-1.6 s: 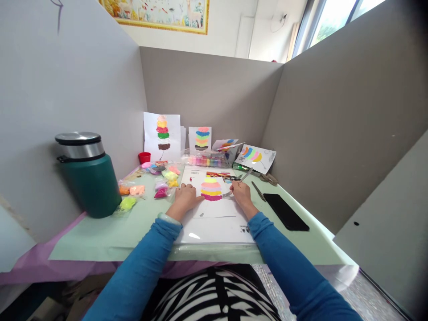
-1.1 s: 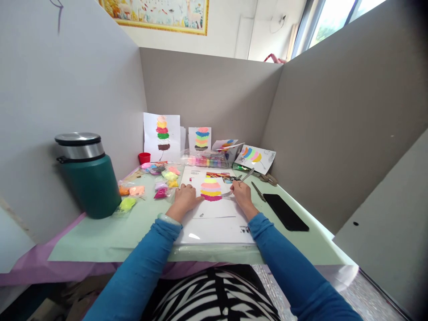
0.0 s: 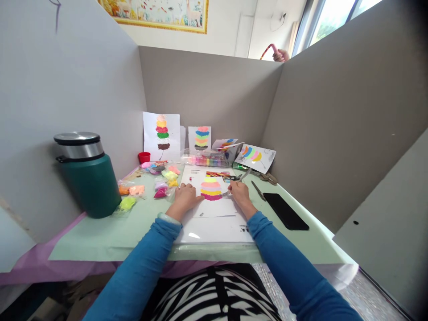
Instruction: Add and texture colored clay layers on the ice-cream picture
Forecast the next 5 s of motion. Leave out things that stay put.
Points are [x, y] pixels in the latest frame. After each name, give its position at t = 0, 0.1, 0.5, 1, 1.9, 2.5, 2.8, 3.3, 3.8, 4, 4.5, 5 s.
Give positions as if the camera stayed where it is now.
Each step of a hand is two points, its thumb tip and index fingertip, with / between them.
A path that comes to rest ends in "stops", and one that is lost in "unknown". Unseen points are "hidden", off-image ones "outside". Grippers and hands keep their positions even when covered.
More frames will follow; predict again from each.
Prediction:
metal fork: [234, 185] [237, 185] [226, 187] [226, 186] [226, 187] [228, 186] [229, 184] [238, 182] [223, 185] [223, 183] [231, 180] [226, 183]
left hand: [204, 196]/[194, 195] [203, 196]/[195, 195] [203, 195]/[195, 194] [203, 195]/[195, 194] [203, 195]/[195, 194] [203, 195]/[195, 194] [202, 196]/[195, 195] [201, 192]/[196, 192] [210, 189]/[208, 190] [207, 189]/[203, 196] [201, 183]/[201, 190] [205, 188]/[203, 194]
right hand: [232, 182]/[228, 190] [235, 182]/[231, 189] [222, 183]/[220, 191] [223, 183]/[220, 192] [222, 183]/[220, 192] [223, 182]/[221, 191] [225, 182]/[222, 190] [230, 177]/[227, 185] [217, 184]/[212, 189] [216, 186]/[211, 187] [224, 178]/[220, 181] [220, 180]/[216, 183]

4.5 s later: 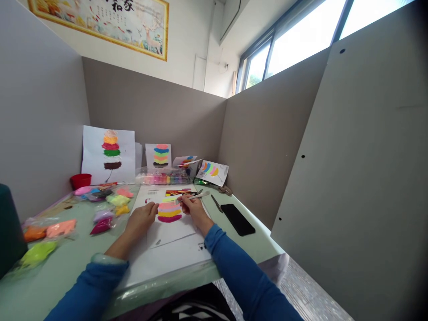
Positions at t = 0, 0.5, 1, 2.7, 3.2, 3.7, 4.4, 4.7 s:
metal fork: [189, 198] [184, 201] [178, 206] [177, 212] [178, 212] [179, 202] [189, 201] [176, 202]
left hand: [157, 205]/[158, 213] [162, 210]/[160, 218] [159, 211]/[157, 217] [156, 211]/[156, 215] [156, 211]/[157, 215] [162, 207]/[157, 216] [151, 217]/[154, 218] [152, 219]/[155, 218]
right hand: [182, 196]/[178, 200] [178, 199]/[174, 203] [194, 189]/[193, 195] [247, 159]/[241, 153] [246, 162]/[224, 164] [171, 201]/[167, 206] [182, 198]/[182, 206] [173, 203]/[173, 210]

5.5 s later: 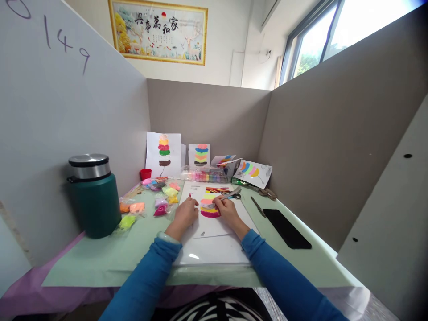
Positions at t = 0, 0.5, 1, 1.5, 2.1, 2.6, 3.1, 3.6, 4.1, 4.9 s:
metal fork: [221, 200] [208, 206] [188, 196] [195, 194] [188, 198] [191, 199] [182, 198] stops
left hand: [196, 209]/[199, 206] [207, 208]/[210, 208] [198, 197]/[200, 205] [205, 204]/[205, 206] [197, 206]/[199, 209] [201, 208]/[202, 212] [190, 207]/[192, 207] [195, 208]/[197, 209] [197, 205]/[198, 206] [194, 205]/[195, 206]
right hand: [215, 199]/[214, 205] [207, 205]/[205, 204] [229, 207]/[227, 206] [227, 209]/[224, 208] stops

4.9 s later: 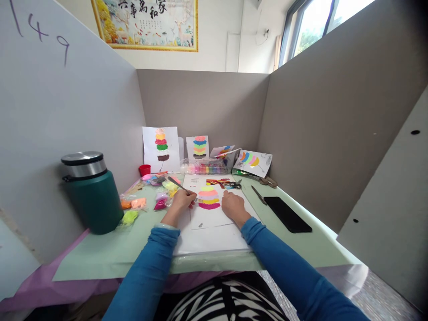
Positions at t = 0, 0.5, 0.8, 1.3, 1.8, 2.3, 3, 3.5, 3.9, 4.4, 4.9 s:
left hand: [195, 197]/[197, 198] [194, 201]/[196, 202] [192, 199]/[194, 199] [194, 201]/[196, 202] [204, 198]/[204, 201] [202, 201]/[203, 206] [195, 197]/[196, 200] [194, 200]/[196, 200] [196, 198]/[197, 200] [189, 198]/[191, 199] [190, 199]/[192, 200]

